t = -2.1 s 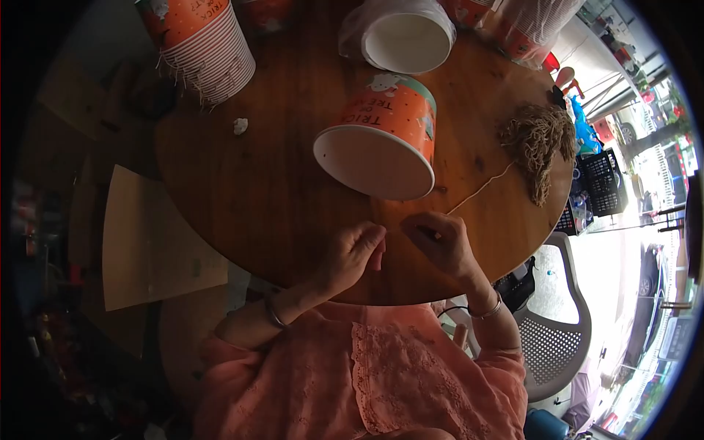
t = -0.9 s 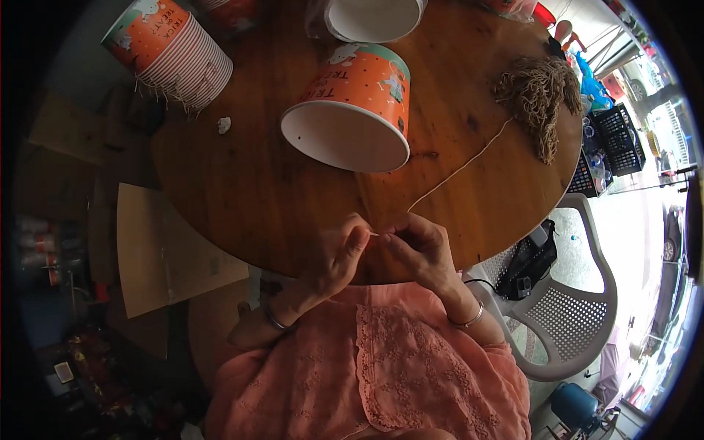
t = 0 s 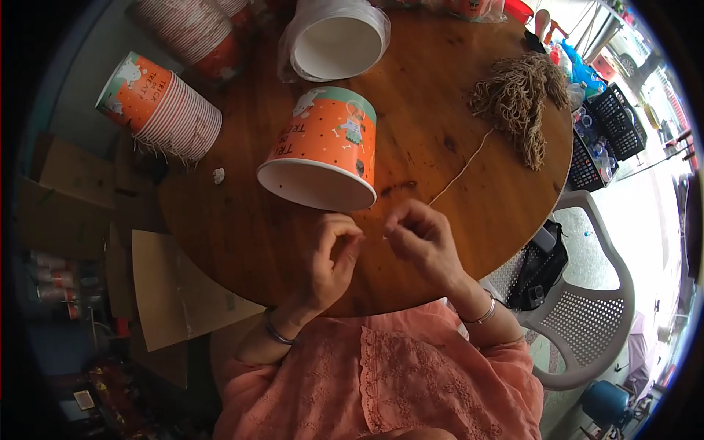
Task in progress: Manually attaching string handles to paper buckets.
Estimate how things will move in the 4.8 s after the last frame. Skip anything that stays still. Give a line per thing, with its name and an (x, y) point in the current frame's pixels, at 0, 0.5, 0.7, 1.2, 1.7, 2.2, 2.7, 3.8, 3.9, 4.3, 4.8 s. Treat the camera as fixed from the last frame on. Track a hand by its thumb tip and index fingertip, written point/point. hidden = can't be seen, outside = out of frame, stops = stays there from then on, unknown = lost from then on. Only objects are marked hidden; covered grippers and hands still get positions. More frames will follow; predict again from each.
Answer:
orange trick-or-treat paper bucket: (321, 148) (311, 148) (319, 152) (323, 157) (323, 158) (311, 160) (301, 167) (268, 165) (274, 155) (270, 146) (270, 146)
single piece of twine: (448, 187) (421, 203) (415, 198) (414, 198) (415, 199) (418, 199) (420, 199) (395, 186) (398, 190) (404, 183) (357, 166)
left hand: (364, 238)/(358, 228) (352, 218)/(341, 200) (339, 219)/(333, 208) (346, 226)/(341, 223) (348, 231)/(345, 222) (337, 214)/(339, 197) (348, 211)/(348, 199) (322, 192)/(323, 191) (324, 188)/(324, 187) (331, 184)/(329, 180) (341, 160)/(347, 155)
right hand: (386, 226)/(387, 229) (352, 230)/(349, 228) (348, 220)/(348, 215) (345, 214)/(350, 205) (348, 214)/(350, 207) (352, 211)/(354, 204) (360, 207)/(361, 200) (321, 195)/(325, 205) (321, 192)/(324, 201) (352, 196)/(352, 189) (370, 172)/(369, 171)

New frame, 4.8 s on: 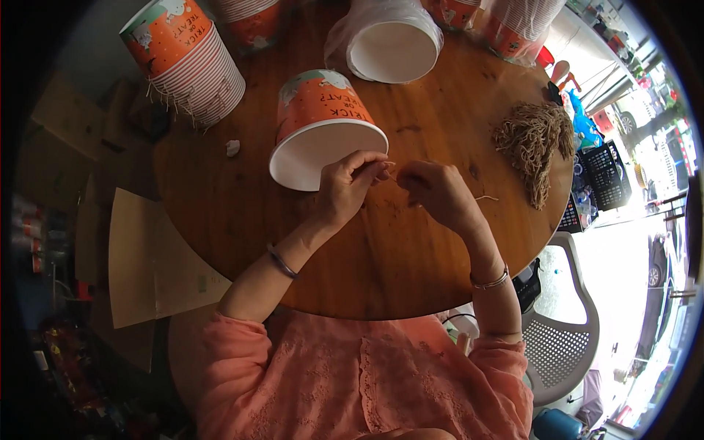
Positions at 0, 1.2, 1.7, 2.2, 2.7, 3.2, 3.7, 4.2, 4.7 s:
left hand: (380, 162)/(387, 159) (372, 165)/(379, 167) (376, 170)/(378, 167) (377, 170)/(385, 177) (389, 193)/(390, 193) (381, 182)/(389, 185) (381, 182)/(389, 185) (377, 176)/(380, 178) (377, 181)/(380, 186)
right hand: (406, 181)/(404, 180) (403, 174)/(400, 173) (411, 164)/(413, 167) (399, 191)/(397, 185) (396, 183)/(396, 180) stops

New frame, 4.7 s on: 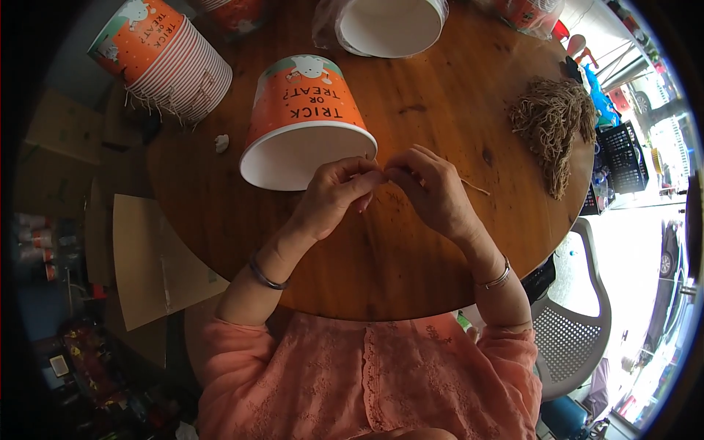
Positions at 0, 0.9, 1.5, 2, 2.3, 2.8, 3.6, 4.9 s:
orange trick-or-treat paper bucket: (307, 122) (307, 122) (307, 122) (307, 122) (307, 122) (307, 122) (376, 105) (337, 99)
single piece of twine: (382, 172) (393, 177) (393, 177) (397, 170) (407, 173) (396, 180) (431, 191) (398, 167)
left hand: (376, 174)/(380, 179) (377, 172)/(385, 176) (375, 177)/(380, 177) (379, 186)/(381, 184) (377, 185)/(380, 179) (388, 185)/(394, 172) (344, 180)/(355, 178) (294, 88)/(335, 95)
right hand: (395, 173)/(395, 170) (399, 174)/(400, 169) (405, 166)/(405, 169) (420, 150)/(423, 151) (424, 144)/(426, 145) (399, 173)/(402, 165) (478, 129)/(483, 128) (424, 197)/(416, 194)

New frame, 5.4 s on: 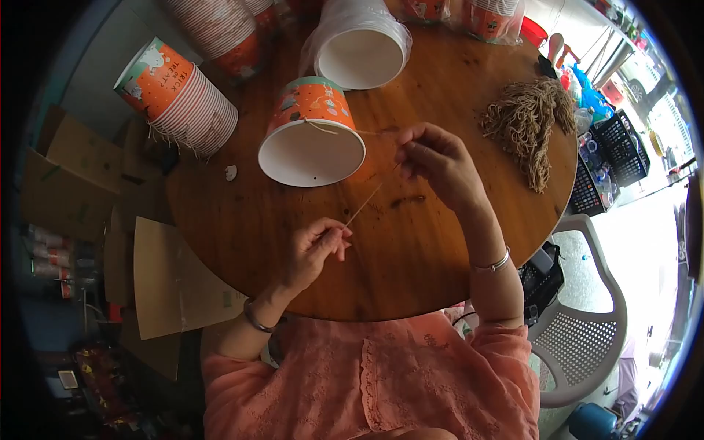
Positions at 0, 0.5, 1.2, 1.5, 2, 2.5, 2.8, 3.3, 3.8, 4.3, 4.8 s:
orange trick-or-treat paper bucket: (312, 132) (312, 132) (312, 132) (312, 132) (312, 132) (312, 133) (321, 136) (327, 123) (307, 162) stops
single piece of twine: (383, 176) (311, 168) (319, 168) (312, 170) (326, 166) (351, 146) (348, 153) (398, 140) (348, 179) stops
left hand: (337, 228)/(348, 233) (350, 204)/(349, 204) (336, 176)/(350, 203) (345, 183)/(349, 198) (347, 191)/(346, 188) (347, 197)/(337, 164) (352, 201)/(352, 173) (316, 180)/(319, 173) (323, 190)/(323, 170) (319, 190)/(324, 165) (327, 191)/(333, 167)
right hand: (408, 145)/(401, 143) (347, 204)/(341, 193) (367, 187)/(367, 192) (365, 190)/(365, 193) (369, 188)/(368, 188) (407, 138)/(403, 137) (368, 162)/(366, 158) (426, 120)/(421, 116) (363, 184)/(363, 177) (357, 185)/(357, 180) (357, 186)/(358, 179)

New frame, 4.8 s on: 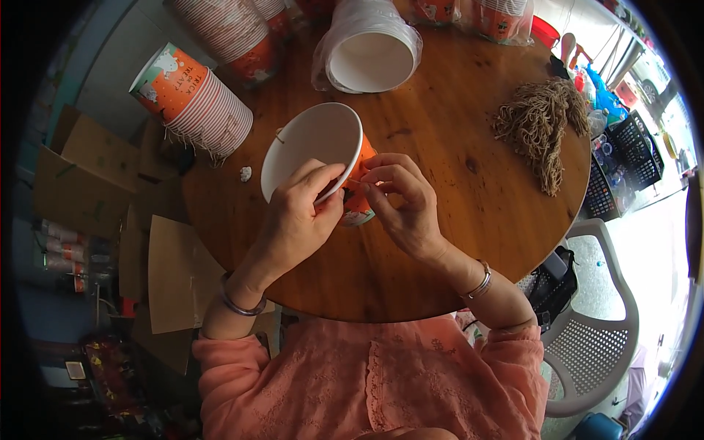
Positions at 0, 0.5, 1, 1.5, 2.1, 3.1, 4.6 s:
orange trick-or-treat paper bucket: (321, 159) (324, 156) (344, 166) (333, 173) (333, 173) (326, 182) (312, 211)
single piece of twine: (357, 183) (372, 152) (386, 120) (345, 186) (356, 194) (353, 171) (370, 189)
left hand: (338, 191)/(344, 167) (338, 196)/(342, 188) (345, 220)/(340, 213) (324, 190)/(320, 188) (330, 195)/(334, 191) (343, 228)/(356, 220) (358, 227)/(361, 220)
right hand: (368, 186)/(368, 179) (369, 203)/(366, 191) (354, 174)/(354, 168) (342, 204)/(339, 197) (355, 188)/(352, 179) (363, 190)/(358, 184) (372, 183)/(365, 174)

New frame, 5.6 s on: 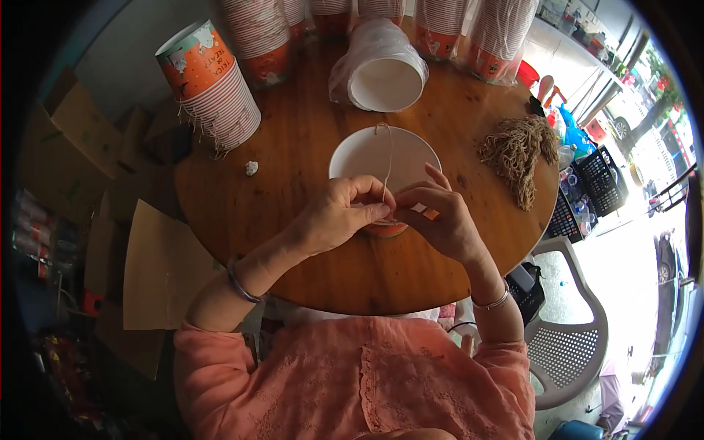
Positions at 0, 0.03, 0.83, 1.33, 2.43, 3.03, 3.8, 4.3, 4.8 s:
single piece of twine: (388, 176) (388, 175) (401, 189) (402, 184) (408, 183) (411, 196) (417, 200) (417, 199) (423, 200)
left hand: (390, 206)/(393, 206) (390, 206)/(393, 206) (391, 201)/(393, 197) (391, 215)/(401, 196) (396, 213)/(403, 214) (393, 209)/(395, 203) (391, 218)/(395, 211) (395, 218)/(401, 224) (404, 229)/(407, 225)
right hand: (405, 213)/(401, 205) (405, 213)/(402, 206) (423, 215)/(426, 210) (421, 226)/(420, 218) (411, 207)/(403, 195) (408, 216)/(409, 211) (411, 220)/(416, 214) (410, 224)/(410, 218) (414, 221)/(417, 216)

